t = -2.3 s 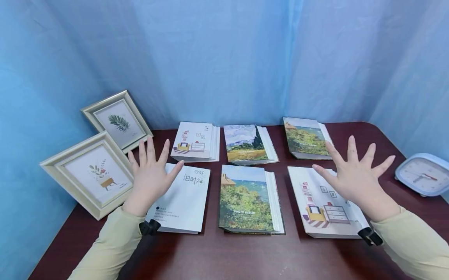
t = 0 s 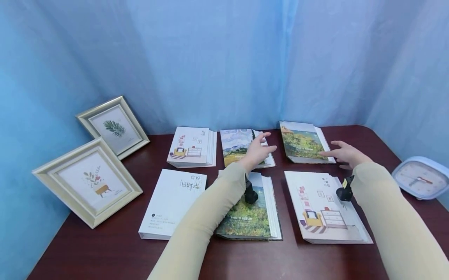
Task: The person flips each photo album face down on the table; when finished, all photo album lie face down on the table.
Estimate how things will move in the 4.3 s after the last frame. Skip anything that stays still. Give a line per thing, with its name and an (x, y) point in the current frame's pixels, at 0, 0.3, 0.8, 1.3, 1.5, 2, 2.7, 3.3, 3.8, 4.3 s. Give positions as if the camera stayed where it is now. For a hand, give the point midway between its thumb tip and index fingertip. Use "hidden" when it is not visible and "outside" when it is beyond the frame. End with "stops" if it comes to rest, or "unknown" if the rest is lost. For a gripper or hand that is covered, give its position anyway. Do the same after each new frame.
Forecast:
small photo album with green coastal painting cover: (304, 142) (304, 142) (304, 142) (300, 144) (299, 143) (299, 143) (292, 139) (289, 137) (291, 137) (295, 138)
left hand: (276, 139) (281, 141) (291, 144) (291, 148) (290, 149) (289, 146) (283, 135) (286, 132) (294, 133) (296, 136)
right hand: (328, 147) (325, 149) (322, 149) (317, 151) (316, 152) (316, 153) (307, 151) (298, 146) (299, 134) (304, 129)

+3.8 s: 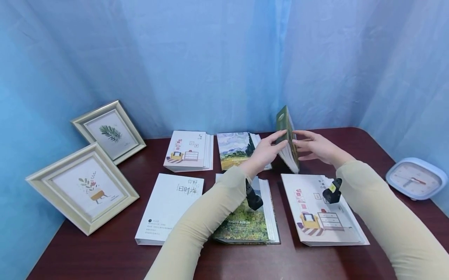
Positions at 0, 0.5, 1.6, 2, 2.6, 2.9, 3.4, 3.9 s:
small photo album with green coastal painting cover: (287, 140) (291, 140) (297, 140) (299, 140) (297, 141) (297, 141) (298, 143) (298, 148)
left hand: (289, 135) (292, 138) (294, 139) (295, 138) (295, 142) (298, 145) (301, 155) (303, 167)
right hand: (295, 137) (300, 131) (309, 134) (312, 136) (311, 136) (311, 137) (314, 144) (322, 152)

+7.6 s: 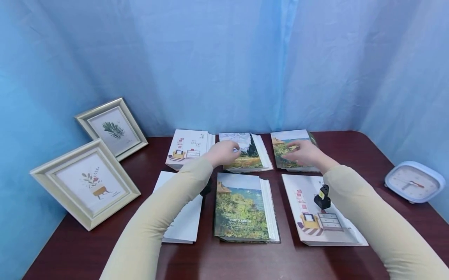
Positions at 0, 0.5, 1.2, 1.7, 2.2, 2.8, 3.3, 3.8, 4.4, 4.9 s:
left hand: (244, 151) (233, 151) (231, 155) (234, 157) (234, 158) (234, 158) (234, 157) (231, 154) (227, 152) (227, 149)
right hand: (286, 151) (274, 149) (261, 152) (257, 154) (257, 157) (257, 159) stops

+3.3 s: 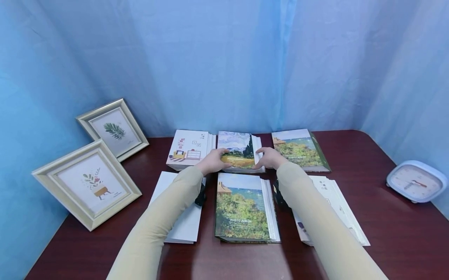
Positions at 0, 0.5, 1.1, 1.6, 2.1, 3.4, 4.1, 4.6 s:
photo album with wheat field and cypress cover: (239, 151) (238, 150) (236, 151) (236, 150) (235, 148) (234, 140) (243, 139) (246, 139)
left hand: (235, 157) (231, 154) (228, 152) (228, 149) (225, 145) (229, 133) (245, 132) (250, 135)
right hand: (258, 159) (256, 160) (255, 161) (255, 160) (253, 159) (245, 152) (250, 133) (253, 131)

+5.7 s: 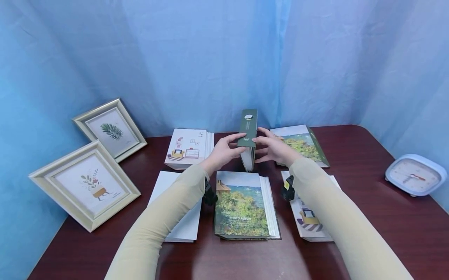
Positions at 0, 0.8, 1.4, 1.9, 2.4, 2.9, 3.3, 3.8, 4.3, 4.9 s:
photo album with wheat field and cypress cover: (248, 138) (251, 138) (246, 139) (243, 143) (243, 146) stops
left hand: (250, 140) (249, 138) (249, 142) (254, 150) (246, 157) (241, 162) (241, 163) (241, 163) (240, 164) (235, 160)
right hand: (258, 133) (263, 131) (259, 133) (259, 142) (262, 147) (264, 149) (265, 150) (264, 150) (263, 148) (253, 147)

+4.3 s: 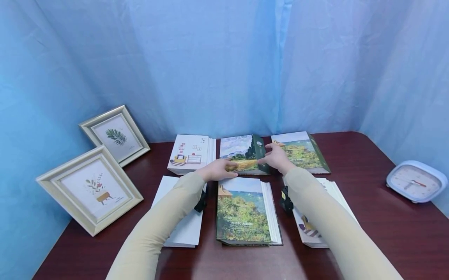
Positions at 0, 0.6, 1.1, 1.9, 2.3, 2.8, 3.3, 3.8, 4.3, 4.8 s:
left hand: (242, 169) (236, 165) (220, 159) (189, 154) (187, 155) (188, 155) (186, 156) (183, 152) (177, 149) (184, 144)
right hand: (264, 153) (255, 152) (245, 150) (221, 153) (213, 154) (210, 155) (206, 158) stops

